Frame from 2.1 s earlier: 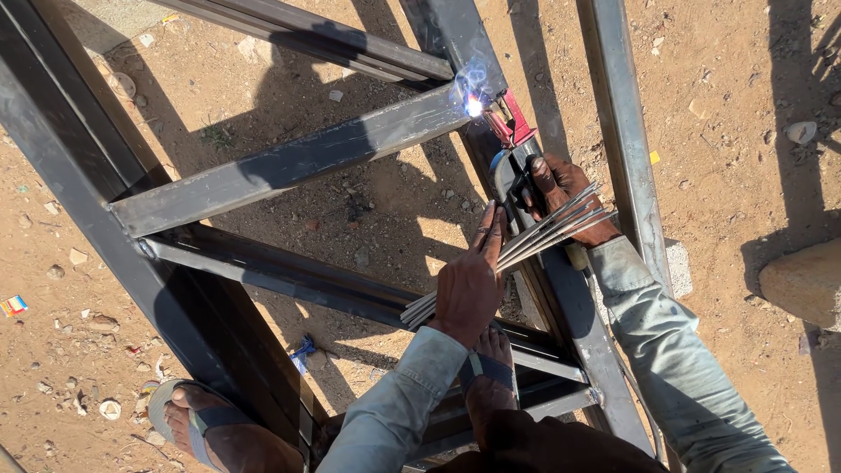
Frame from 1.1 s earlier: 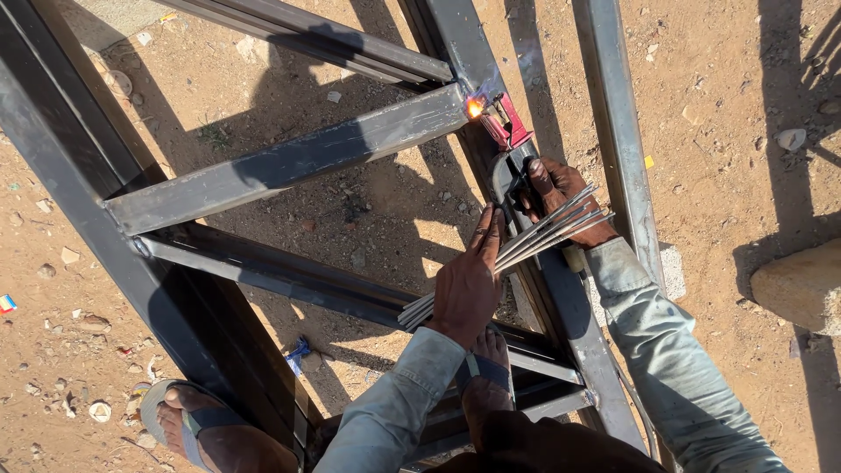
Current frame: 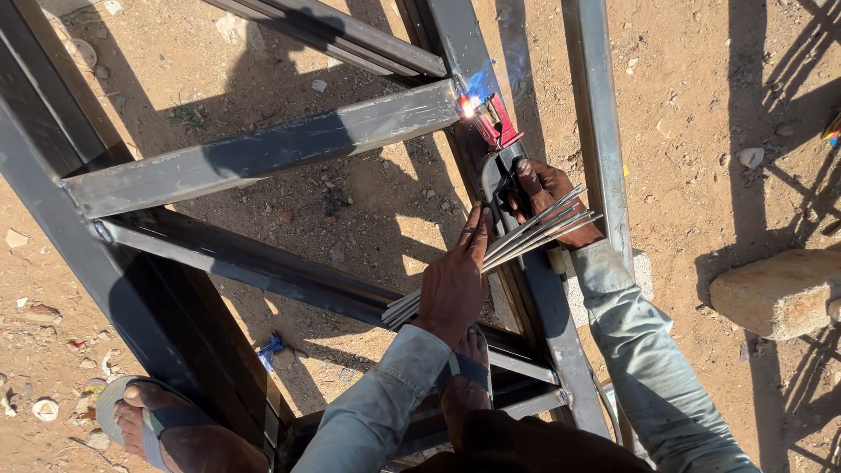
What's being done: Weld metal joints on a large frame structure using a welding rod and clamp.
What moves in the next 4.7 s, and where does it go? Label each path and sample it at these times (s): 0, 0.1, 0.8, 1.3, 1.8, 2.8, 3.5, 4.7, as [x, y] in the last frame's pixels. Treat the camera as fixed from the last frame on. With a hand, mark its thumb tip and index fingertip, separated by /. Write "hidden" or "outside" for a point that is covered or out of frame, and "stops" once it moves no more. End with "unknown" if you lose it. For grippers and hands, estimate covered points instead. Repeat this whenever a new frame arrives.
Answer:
red and black electrode holder: [507, 166] [508, 165] [502, 154] [608, 99] [604, 138] [715, 154] [751, 145] [455, 249]
bundle of welding rods: [493, 256] [493, 256] [489, 245] [303, 110] [47, 316] [262, 363] [318, 351] [270, 247]
single welding rod: hidden hidden hidden hidden hidden hidden [365, 322] [370, 230]
left hand: [471, 267]/[482, 209] [472, 267]/[482, 209] [479, 260]/[479, 201] [309, 176]/[307, 161] [85, 364]/[78, 373] [276, 407]/[272, 379] [335, 387]/[331, 386] [296, 277]/[301, 268]
right hand: [519, 164]/[513, 192] [519, 165]/[514, 192] [515, 155]/[509, 177] [632, 98]/[578, 101] [657, 143]/[583, 169] [697, 210]/[740, 163] [733, 195]/[778, 170] [458, 293]/[434, 260]

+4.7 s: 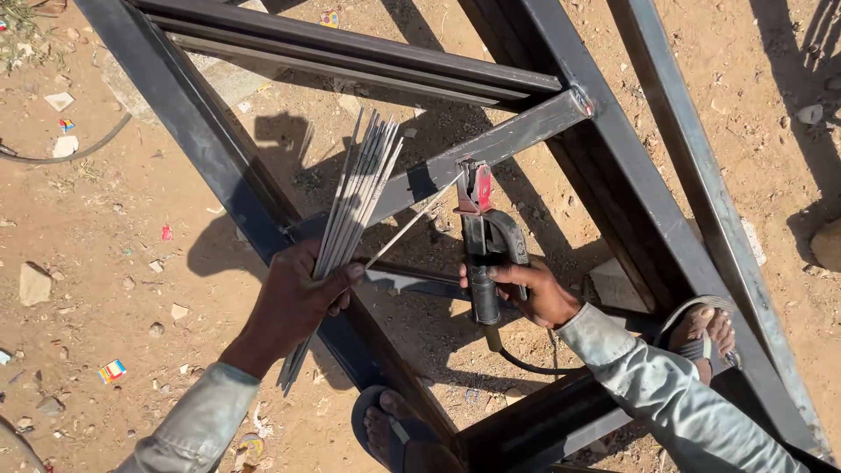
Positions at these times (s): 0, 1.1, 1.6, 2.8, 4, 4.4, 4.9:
red and black electrode holder: [482, 242] [493, 243] [494, 247] [494, 198] [484, 336] [470, 334] [471, 318]
bundle of welding rods: [336, 250] [332, 235] [331, 227] [291, 202] [251, 279] [412, 381] [423, 375]
single welding rod: [413, 221] [395, 232] [388, 232] [380, 165] [393, 244] [389, 251] [397, 236]
left hand: [360, 269]/[362, 266] [347, 265]/[338, 261] [340, 258]/[332, 249] [290, 235]/[282, 205] [287, 290]/[281, 269] [422, 396]/[419, 366] [425, 398]/[409, 357]
right hand: [495, 274]/[467, 261] [511, 276]/[517, 245] [507, 281]/[500, 259] [516, 251]/[490, 221] [468, 372]/[479, 327] [449, 378]/[449, 339] [443, 361]/[448, 337]

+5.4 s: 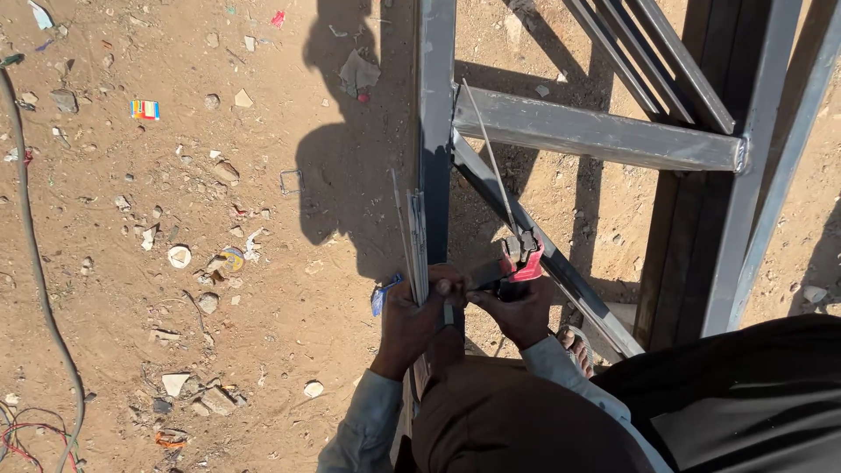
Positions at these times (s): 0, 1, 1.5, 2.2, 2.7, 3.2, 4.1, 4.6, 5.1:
red and black electrode holder: [515, 268] [514, 262] [512, 259] [520, 246] [506, 255] [508, 257] [562, 251] [524, 249] [515, 259]
bundle of welding rods: [419, 282] [435, 262] [434, 262] [436, 248] [426, 264] [424, 263] [454, 257] [438, 258] [437, 270]
single welding rod: [490, 158] [485, 153] [483, 149] [491, 137] [486, 150] [482, 148] [525, 129] [494, 138] [489, 151]
left hand: [450, 282]/[458, 282] [464, 269]/[466, 274] [461, 268]/[463, 274] [465, 258]/[462, 264] [453, 265]/[454, 270] [453, 267]/[452, 273] [490, 273]/[497, 265] [468, 270]/[469, 268] [467, 280]/[469, 282]
right hand: [468, 294]/[478, 281] [469, 291]/[485, 272] [469, 289]/[485, 273] [481, 270]/[502, 278] [470, 276]/[485, 261] [467, 286]/[490, 261] [570, 261]/[548, 247] [484, 272]/[496, 270] [479, 284]/[493, 269]

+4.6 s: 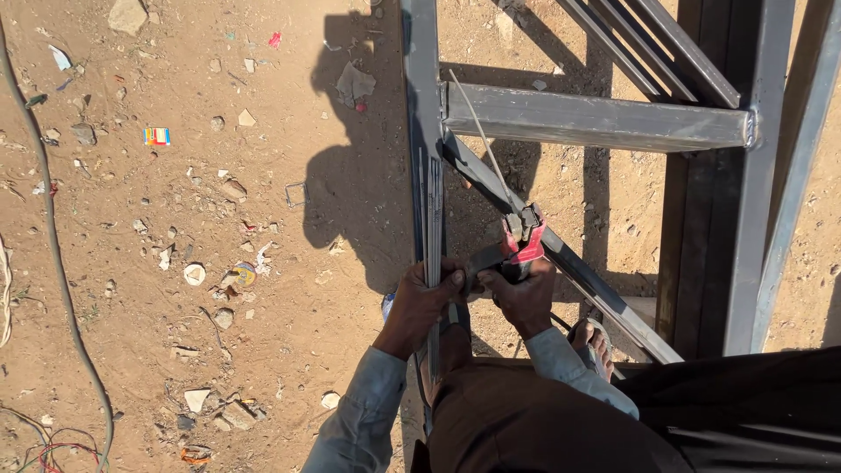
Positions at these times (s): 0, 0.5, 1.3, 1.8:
single welding rod: [482, 139] [477, 153] stops

